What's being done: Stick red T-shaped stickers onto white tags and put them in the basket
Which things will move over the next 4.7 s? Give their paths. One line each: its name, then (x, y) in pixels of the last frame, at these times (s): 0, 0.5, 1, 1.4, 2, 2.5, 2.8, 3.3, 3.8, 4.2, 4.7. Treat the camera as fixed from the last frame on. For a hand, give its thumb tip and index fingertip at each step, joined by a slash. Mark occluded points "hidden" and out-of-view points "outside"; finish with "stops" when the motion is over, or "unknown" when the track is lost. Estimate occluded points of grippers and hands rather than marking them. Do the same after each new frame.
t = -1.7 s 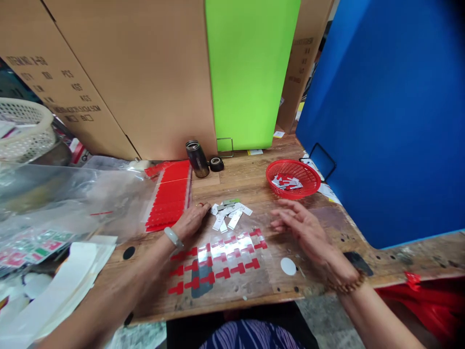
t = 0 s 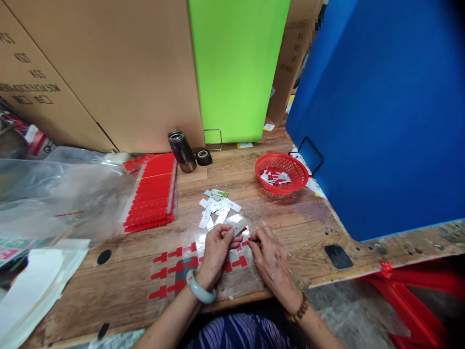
white tag: (239, 228) (238, 229) (235, 236) (233, 252) (237, 255) (236, 255) (236, 255) (233, 255) stops
red T-shaped sticker: (246, 243) (248, 246) (253, 245) (244, 255) stops
left hand: (238, 227)/(234, 230) (237, 225)/(233, 228) (236, 241)/(233, 233) (239, 260)/(234, 247) (247, 261)/(239, 248) (246, 261)/(239, 249) (247, 262)/(238, 249) (244, 257)/(236, 251) stops
right hand: (254, 241)/(251, 245) (254, 249)/(256, 256) (258, 246)/(262, 246) (251, 251)/(253, 253) (252, 253)/(253, 255) (252, 253)/(252, 255) (252, 254)/(251, 256) (250, 255)/(249, 259) (252, 254)/(251, 259) (251, 250)/(248, 255) (250, 250)/(247, 254)

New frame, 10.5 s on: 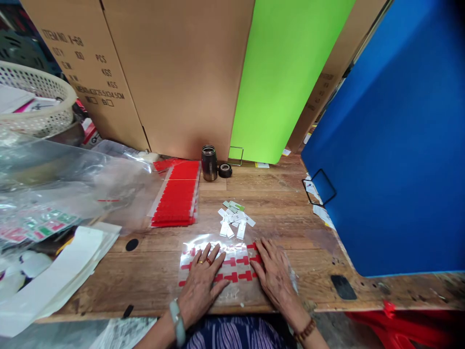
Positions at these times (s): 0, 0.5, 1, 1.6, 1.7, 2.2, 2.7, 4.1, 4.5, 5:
white tag: hidden hidden (234, 216) (235, 244) (237, 247) (244, 248) (248, 245) (255, 230) (256, 234) (244, 262)
red T-shaped sticker: (265, 246) (265, 246) (265, 246) (265, 246) (265, 246) (265, 245) (265, 245) (267, 247) (275, 250) (257, 262)
left hand: (224, 280)/(227, 254) (225, 278)/(228, 259) (222, 278)/(227, 263) (238, 249)/(239, 248) (239, 249)/(240, 254) (247, 249)/(247, 250) (251, 244)/(251, 244) (259, 231)/(258, 230) (260, 238)/(258, 232) (253, 272)/(251, 255)
right hand: (255, 261)/(256, 243) (247, 223)/(243, 216) (241, 219)/(239, 221) (234, 255)/(238, 254) (234, 259)/(237, 259) (273, 244)/(269, 245) (272, 244)/(268, 244) (271, 251)/(269, 256) (277, 250)/(281, 254) (263, 260)/(263, 264)

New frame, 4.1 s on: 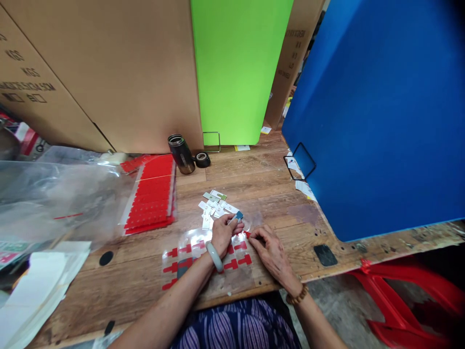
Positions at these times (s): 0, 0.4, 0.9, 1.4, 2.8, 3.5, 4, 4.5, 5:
red plastic basket: hidden hidden hidden (401, 301) (401, 301) (320, 245) (312, 233) (267, 174) (261, 175)
white tag: (237, 218) (238, 222) (223, 256) (225, 258) (219, 255) (225, 257) (207, 247) (209, 255) (211, 257)
red T-shaped sticker: (248, 235) (254, 237) (233, 255) (230, 260) (228, 256) (236, 257) (213, 245) (216, 256) (221, 257)
left hand: (240, 219)/(240, 217) (242, 226)/(240, 220) (231, 265)/(231, 246) (234, 270)/(236, 250) (233, 259)/(233, 249) (235, 259)/(234, 247) (213, 250)/(214, 237) (215, 259)/(216, 247) (222, 259)/(222, 247)
right hand: (254, 237)/(251, 242) (258, 235)/(262, 239) (241, 250)/(242, 253) (240, 256)/(240, 260) (239, 263)/(232, 260) (324, 268)/(328, 244) (291, 262)/(288, 243) (265, 197)/(257, 194) (239, 245)/(236, 241)

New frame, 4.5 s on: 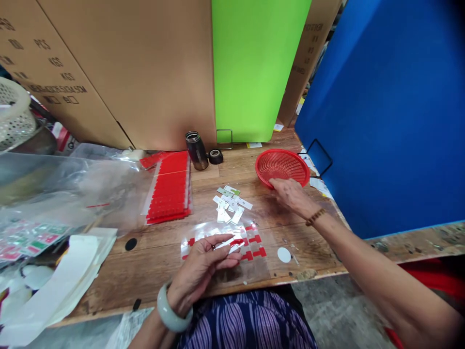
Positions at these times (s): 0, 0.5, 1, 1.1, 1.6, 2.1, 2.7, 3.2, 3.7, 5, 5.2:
right hand: (280, 192)/(271, 189) (258, 234)/(255, 231) (249, 242)/(248, 248) (249, 243)/(249, 250) (247, 244)/(245, 250) (243, 238)/(246, 246) (244, 236)/(245, 242) (247, 236)/(247, 243) (246, 238)/(245, 245) (245, 236)/(248, 240) (252, 234)/(247, 242)

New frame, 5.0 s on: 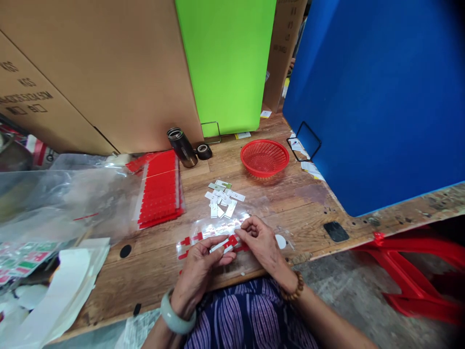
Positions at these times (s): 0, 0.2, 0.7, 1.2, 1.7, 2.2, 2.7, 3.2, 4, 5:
white tag: (221, 245) (221, 246) (220, 250) (220, 249) (221, 251) (220, 250) (220, 249) (223, 250) (220, 248) (264, 156)
red T-shaped sticker: (231, 241) (231, 242) (232, 245) (232, 247) (233, 251) (232, 252) (232, 252) (235, 253) (231, 253) (256, 173)
right hand: (237, 229)/(241, 232) (243, 226)/(240, 235) (232, 241)/(231, 242) (236, 248)/(235, 240) (233, 248)/(235, 246) (230, 244)/(235, 253) (231, 248)/(236, 254) (229, 259)/(238, 254) (230, 247)/(235, 255) (245, 185)/(244, 183)

